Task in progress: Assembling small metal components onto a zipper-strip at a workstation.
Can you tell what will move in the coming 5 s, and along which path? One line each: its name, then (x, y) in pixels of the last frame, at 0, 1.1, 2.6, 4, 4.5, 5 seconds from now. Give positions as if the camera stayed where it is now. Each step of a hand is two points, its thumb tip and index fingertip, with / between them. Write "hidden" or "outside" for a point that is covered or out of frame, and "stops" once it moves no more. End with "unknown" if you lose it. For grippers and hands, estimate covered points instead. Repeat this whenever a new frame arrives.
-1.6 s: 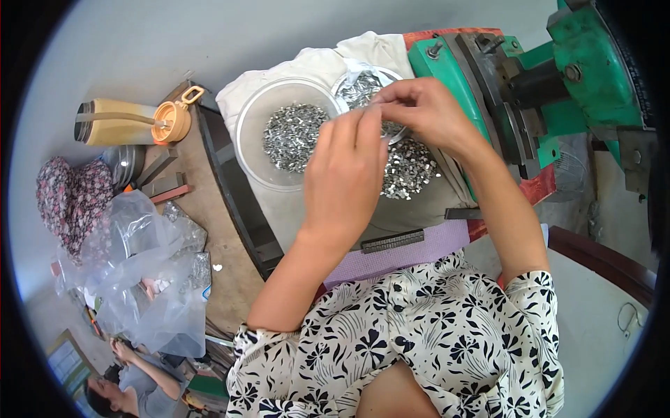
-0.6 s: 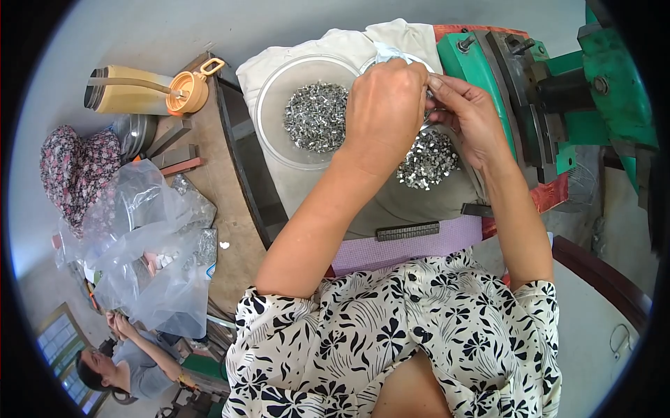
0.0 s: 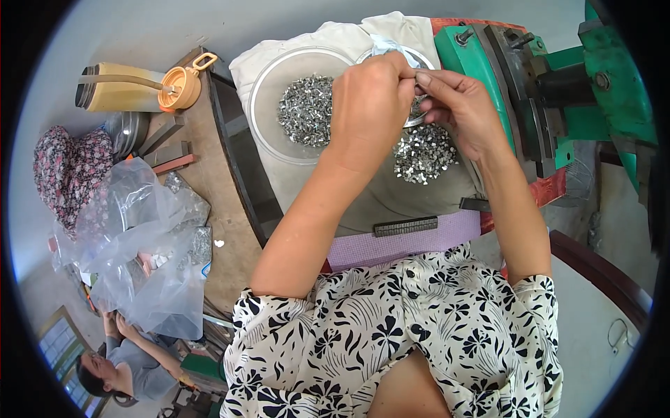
dark slotted metal jig strip: (405, 226) (405, 226) (379, 228) (381, 227) stops
left hand: (408, 78)/(400, 75) (376, 182)/(389, 171) (367, 239)/(359, 228) stops
right hand: (419, 78)/(406, 77) (400, 202)/(402, 197) (379, 227)/(379, 218) (383, 228)/(385, 218) (389, 227)/(393, 218) (398, 228)/(399, 219)

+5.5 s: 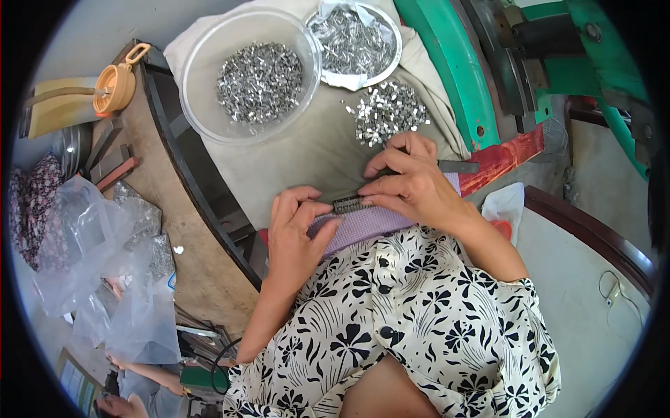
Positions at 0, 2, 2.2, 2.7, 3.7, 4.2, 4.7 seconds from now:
left hand: (333, 224)/(323, 210) (363, 33)/(359, 36) (359, 37)/(353, 39) (358, 57)/(351, 44) (334, 223)/(320, 207) stops
right hand: (371, 202)/(367, 190) (376, 31)/(358, 34) (373, 34)/(355, 40) (372, 38)/(366, 42) (374, 197)/(377, 189) (371, 203)/(373, 192) (375, 203)/(377, 192)

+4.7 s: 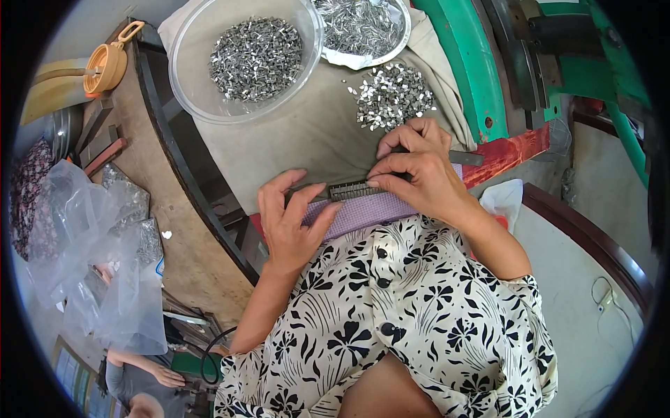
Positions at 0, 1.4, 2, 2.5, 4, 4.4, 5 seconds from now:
right hand: (374, 188)/(377, 177) (380, 187)/(384, 177) (391, 185)/(394, 176) (389, 183)/(395, 172) (382, 186)/(389, 175) (382, 187)/(388, 176) (407, 186)/(407, 176)

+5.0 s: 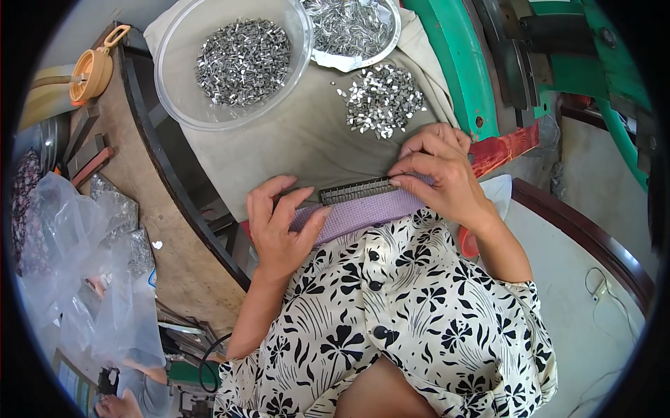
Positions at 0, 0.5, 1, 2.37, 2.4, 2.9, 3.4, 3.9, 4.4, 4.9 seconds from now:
flat grey metal bar: (461, 159) (461, 159) hidden (453, 161) (453, 162) (451, 161) (452, 173) (433, 159) (421, 158) (414, 152)
left hand: (324, 212)/(306, 192) (324, 213)/(307, 191) (322, 212)/(306, 192) (323, 209)/(317, 198) (323, 209)/(317, 198) (323, 207)/(318, 198) stops
right hand: (398, 187)/(398, 177) (394, 208)/(376, 195) (402, 183)/(405, 176) (456, 176)/(462, 158) (456, 176)/(462, 158) (454, 175)/(462, 159) (456, 186)/(465, 170) (442, 177)/(450, 160) (435, 174)/(443, 157) (430, 170)/(438, 152)

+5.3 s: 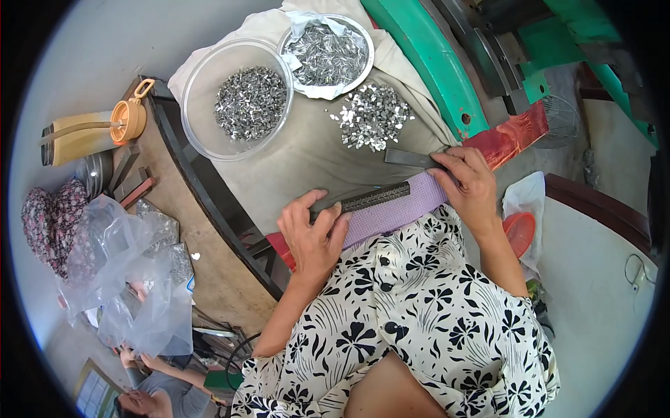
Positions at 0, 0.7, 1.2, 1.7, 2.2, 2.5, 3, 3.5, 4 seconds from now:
flat grey metal bar: (414, 159) (413, 158) (415, 158) (418, 159) (413, 159) (411, 158) (421, 161) (425, 162) (405, 175)
right hand: (433, 173)/(437, 155) (432, 174)/(436, 157) (432, 180)/(434, 170) (433, 186)/(432, 177) (438, 175)/(441, 155) (431, 173)/(432, 154) (440, 176)/(444, 160) (444, 176)/(449, 159) (429, 186)/(431, 168)

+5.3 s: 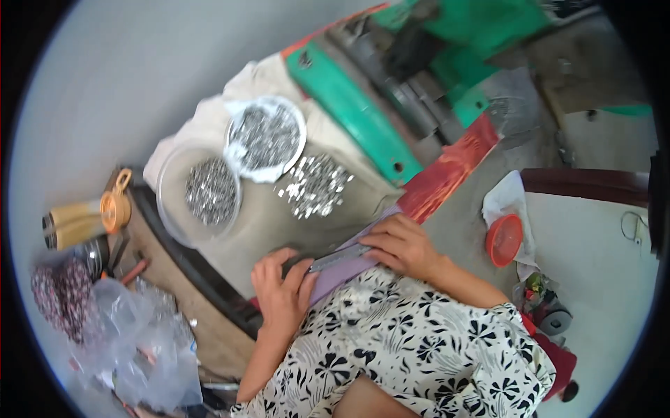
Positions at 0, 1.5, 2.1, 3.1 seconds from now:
flat grey metal bar: (339, 256) (400, 102) (399, 99) (417, 97)
left hand: (311, 278)/(306, 263) (406, 153)/(429, 125) (408, 152)/(431, 124) (427, 128)/(401, 66)
right hand: (369, 255)/(367, 240) (446, 113)/(442, 95) (432, 91)/(428, 87) unknown

